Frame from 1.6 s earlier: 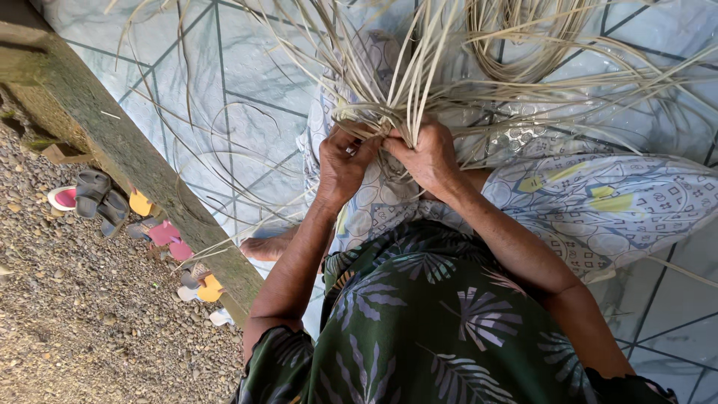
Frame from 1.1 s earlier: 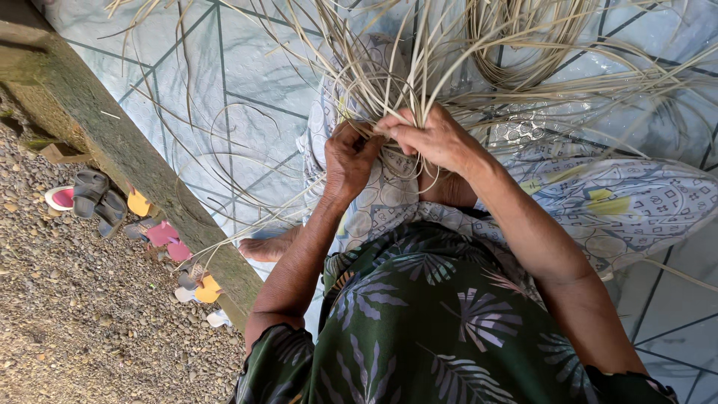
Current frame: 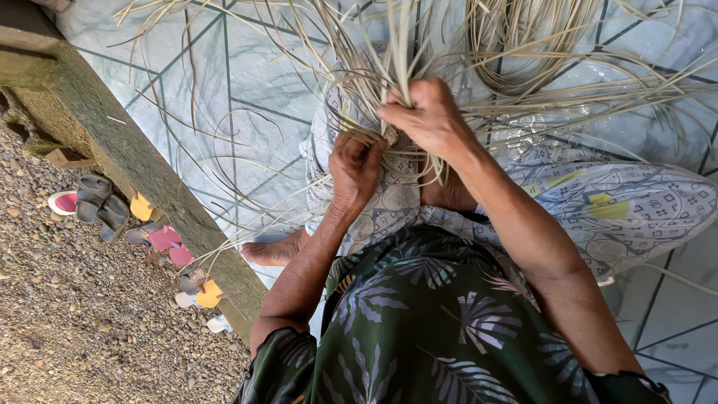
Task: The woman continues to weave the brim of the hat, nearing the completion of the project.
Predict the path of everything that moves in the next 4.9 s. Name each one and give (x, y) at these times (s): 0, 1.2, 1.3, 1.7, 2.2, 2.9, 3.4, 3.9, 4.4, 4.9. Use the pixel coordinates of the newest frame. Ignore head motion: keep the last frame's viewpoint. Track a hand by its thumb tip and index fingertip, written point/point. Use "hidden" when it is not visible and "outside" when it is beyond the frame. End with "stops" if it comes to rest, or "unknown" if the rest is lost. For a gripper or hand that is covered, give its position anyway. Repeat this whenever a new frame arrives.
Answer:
left hand: (382, 141)/(371, 154) (385, 135)/(378, 142) (382, 135)/(373, 146) (373, 120)/(369, 139) (297, 104)/(313, 120) (383, 142)/(365, 153) (367, 138)/(361, 151) (381, 194)/(384, 182) (371, 132)/(350, 140) (345, 150)/(328, 150)

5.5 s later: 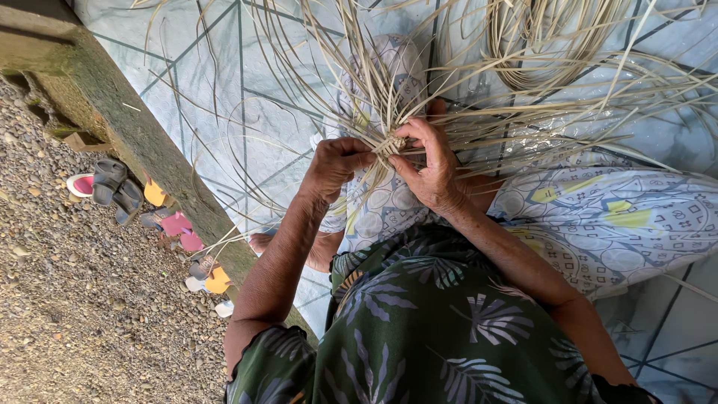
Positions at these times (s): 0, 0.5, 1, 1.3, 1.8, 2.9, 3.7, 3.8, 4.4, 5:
woven straw hat piece with long loose strands: (388, 146) (396, 154) (398, 143) (392, 144) (390, 143) (405, 147) (396, 150) stops
left hand: (377, 157)/(373, 154) (384, 161)/(382, 159) (381, 152)/(379, 149) (383, 152)/(380, 150) (386, 152)/(381, 157) (391, 156)/(380, 161) (394, 157)/(384, 158) (392, 156)/(380, 158) (400, 160)/(391, 159) (393, 156)/(388, 156)
right hand: (389, 155)/(409, 118) (385, 178)/(396, 174) (397, 182)/(393, 179) (392, 143)/(376, 135) (387, 151)/(377, 137) (398, 170)/(399, 164) (405, 169)/(387, 153) (413, 167)/(396, 143) (401, 149)/(399, 140) (396, 181)/(406, 179)

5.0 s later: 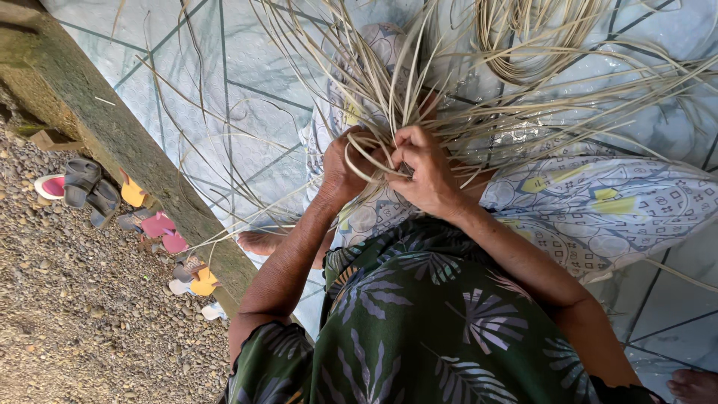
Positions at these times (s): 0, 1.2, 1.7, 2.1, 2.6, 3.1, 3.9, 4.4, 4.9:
woven straw hat piece with long loose strands: (392, 146) (389, 135) (389, 132) (387, 130) (392, 137) (394, 141) (393, 138) (396, 138) (396, 144)
left hand: (385, 148)/(380, 148) (382, 139)/(375, 140) (383, 138)/(381, 134) (381, 135)/(381, 129) (383, 139)/(381, 140) (385, 146)/(384, 150) (382, 144)/(380, 139) (391, 145)/(390, 137) (393, 141)/(388, 146)
right hand: (389, 173)/(400, 171) (397, 134)/(384, 122) (390, 130)/(383, 124) (379, 139)/(375, 124) (396, 169)/(401, 161) (395, 159)/(402, 166) (397, 136)/(387, 133) (392, 129)/(386, 122) (401, 172)/(403, 161)

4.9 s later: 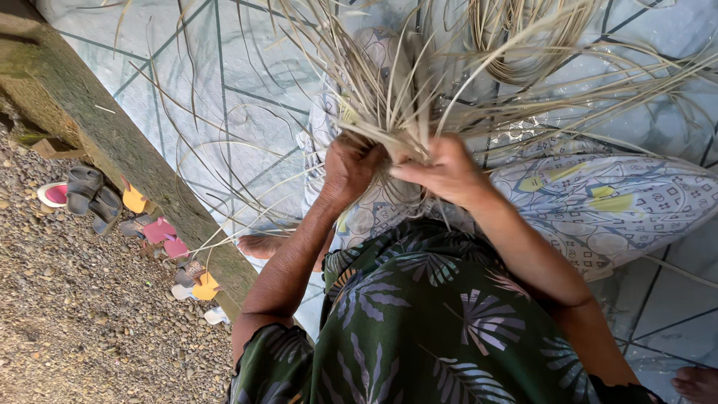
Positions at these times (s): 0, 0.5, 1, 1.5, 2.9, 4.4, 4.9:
woven straw hat piece with long loose strands: (390, 144) (391, 141) (392, 137) (394, 139) (379, 131) (387, 136) (375, 135)
left hand: (388, 142)/(383, 146) (390, 146)/(385, 146) (384, 147)/(383, 140) (387, 145)/(384, 142) (375, 139)/(370, 142) (386, 136)/(374, 135) (379, 137)/(358, 138)
right hand: (396, 172)/(397, 161) (394, 157)/(398, 149) (401, 135)/(389, 127) (404, 123)/(396, 115) unknown

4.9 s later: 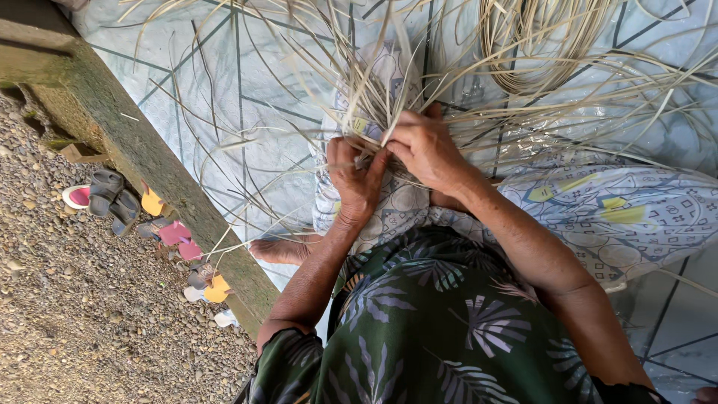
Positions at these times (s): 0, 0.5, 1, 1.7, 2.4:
left hand: (389, 147)/(368, 149) (386, 145)/(377, 155) (393, 199)/(391, 194) (372, 148)/(359, 150) (368, 161)/(363, 165)
right hand: (387, 144)/(386, 141) (319, 211)/(317, 209) (397, 147)/(409, 150) (388, 161)/(397, 168) (390, 163)/(393, 170)

